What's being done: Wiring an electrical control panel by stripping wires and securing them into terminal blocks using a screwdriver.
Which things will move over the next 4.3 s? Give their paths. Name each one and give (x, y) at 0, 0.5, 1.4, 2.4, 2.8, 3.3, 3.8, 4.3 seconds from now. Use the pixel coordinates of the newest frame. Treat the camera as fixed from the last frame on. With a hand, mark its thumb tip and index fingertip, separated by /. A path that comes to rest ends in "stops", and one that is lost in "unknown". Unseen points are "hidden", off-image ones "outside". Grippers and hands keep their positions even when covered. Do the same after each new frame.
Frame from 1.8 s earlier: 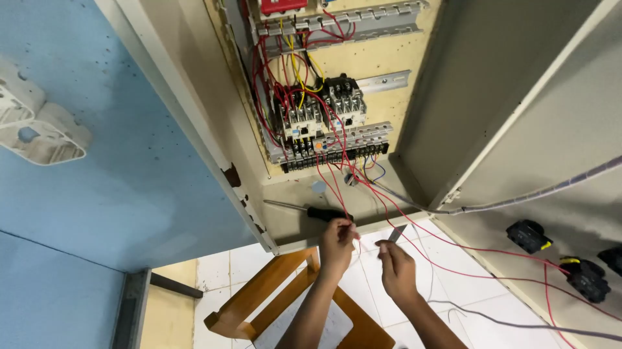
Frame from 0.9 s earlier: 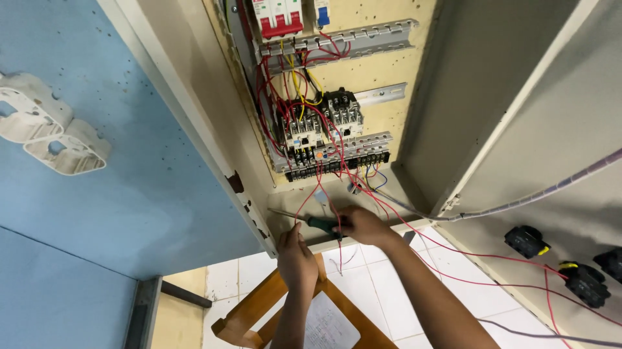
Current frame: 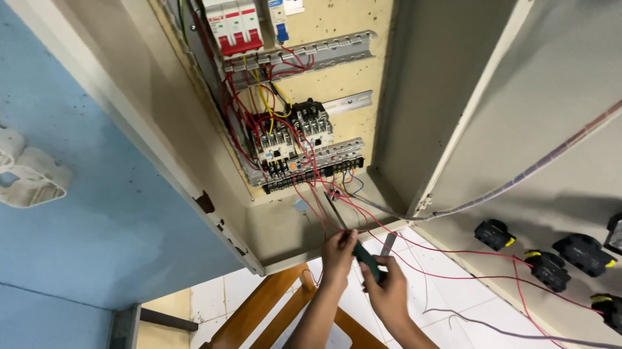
green-handled screwdriver: (356, 247) (344, 226) (361, 278) (357, 225) stops
left hand: (354, 231)/(357, 242) (344, 218)/(342, 209) (366, 280)/(361, 263) (360, 215)/(361, 209) stops
right hand: (363, 266)/(373, 262) (365, 233)/(361, 232) (392, 203)/(386, 204) (371, 236)/(364, 238) (371, 235)/(367, 242) (373, 235)/(366, 241) (376, 234)/(361, 241) (378, 234)/(360, 241)

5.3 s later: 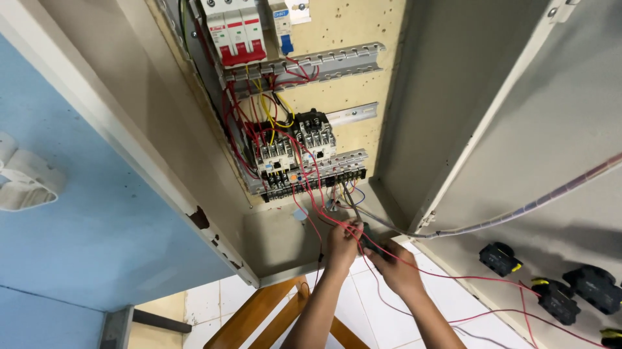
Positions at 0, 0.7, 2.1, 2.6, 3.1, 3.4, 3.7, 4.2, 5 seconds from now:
green-handled screwdriver: (363, 236) (359, 221) (340, 240) (326, 234) stops
short red wire: (323, 213) (315, 211) (320, 209) (333, 198) (343, 189) (344, 179) (340, 173) (341, 174) (358, 170)
left hand: (361, 225)/(362, 221) (326, 221)/(327, 220) (330, 221)/(324, 213) (339, 201)/(339, 200) (317, 183)/(315, 185) (310, 182)/(308, 188) (308, 180)/(297, 187) (305, 190)/(302, 186) (306, 190)/(297, 189)
right hand: (367, 252)/(374, 258) (367, 237)/(373, 224) (355, 228)/(354, 225) (351, 224)/(348, 212) (357, 193)/(362, 195) (360, 178)/(362, 180) (352, 171)/(356, 172) (352, 173)/(353, 172) (307, 183)/(312, 188)

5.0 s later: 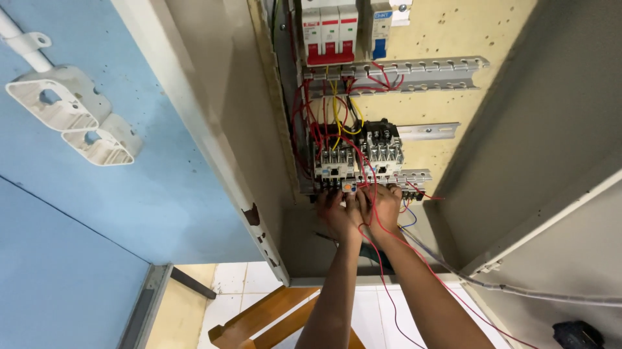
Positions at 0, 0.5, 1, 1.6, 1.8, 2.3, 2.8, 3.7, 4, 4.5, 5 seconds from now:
left hand: (354, 196)/(344, 193) (347, 193)/(349, 190) (353, 193)/(344, 190) (360, 191)/(357, 192) (356, 187)/(353, 190) (351, 187)/(347, 190) (353, 190)/(349, 190) (361, 196)/(369, 203) (357, 200)/(362, 202) (361, 200)/(363, 197) (360, 192)/(359, 205)
right hand: (359, 191)/(362, 197) (357, 191)/(364, 197) (354, 190)/(363, 197) (370, 182)/(370, 181) (364, 186)/(368, 190) (357, 188)/(360, 193) (359, 189)/(363, 194) (351, 198)/(353, 201) (351, 200)/(355, 199) stops

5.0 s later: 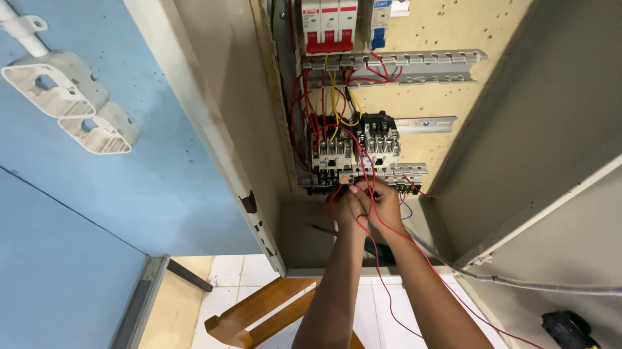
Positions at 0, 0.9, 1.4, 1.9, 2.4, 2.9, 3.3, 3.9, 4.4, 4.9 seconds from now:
short red wire: (412, 186) (413, 190) (408, 194) (399, 185) (405, 189) (404, 189) (400, 186) (402, 185) (399, 184) (394, 186)
left hand: (358, 186)/(357, 200) (351, 186)/(354, 186) (350, 195)/(352, 194) (377, 198)/(371, 194) (412, 198)/(406, 196) (382, 202)/(379, 199) (397, 188)/(395, 182) (400, 181)/(398, 183) (394, 181)/(395, 178) (385, 194)/(382, 192)
right hand: (351, 190)/(354, 189) (357, 185)/(360, 186) (357, 185)/(360, 186) (403, 196)/(407, 192) (412, 204)/(413, 199) (404, 198)/(403, 194) (393, 195)/(393, 195) (399, 198)/(396, 192) (396, 193)/(395, 189) (390, 198)/(390, 196)

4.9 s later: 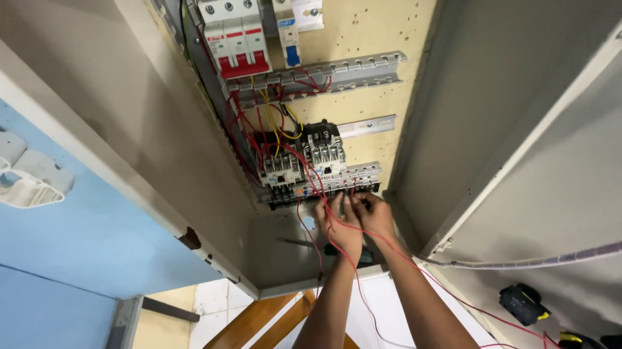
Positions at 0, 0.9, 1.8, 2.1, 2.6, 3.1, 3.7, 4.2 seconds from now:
left hand: (347, 196)/(343, 195) (350, 193)/(349, 188) (348, 210)/(347, 190) (344, 203)/(344, 199) (355, 189)/(354, 191) stops

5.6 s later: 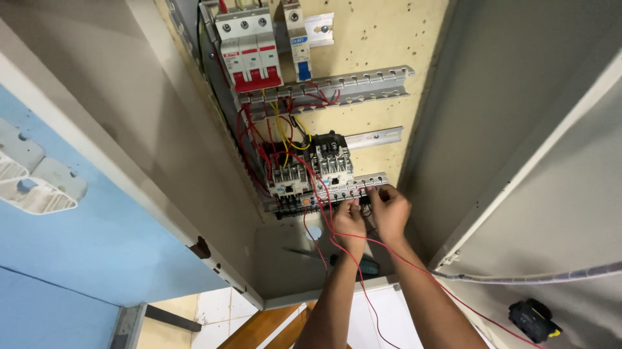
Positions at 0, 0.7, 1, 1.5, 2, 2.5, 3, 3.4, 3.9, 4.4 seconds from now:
green-handled screwdriver: (334, 259) (334, 259) (334, 259) (334, 259) (356, 273) (376, 263) (388, 271) (364, 265) (373, 255) (372, 254)
left hand: (354, 203)/(358, 201) (354, 204)/(357, 200) (354, 204)/(355, 202) (351, 204)/(351, 199) (354, 199)/(355, 197) (352, 221)/(343, 215) (360, 231)/(355, 227) (355, 204)/(358, 201) (356, 198)/(354, 198) (352, 200)/(354, 197)
right hand: (370, 186)/(374, 189) (373, 188)/(378, 190) (376, 187)/(379, 189) (365, 225)/(363, 221) (357, 270)/(356, 269) (404, 275)/(402, 272) (412, 293)/(413, 295) (386, 274)/(387, 272) (377, 253)/(379, 249) (378, 252)/(379, 248)

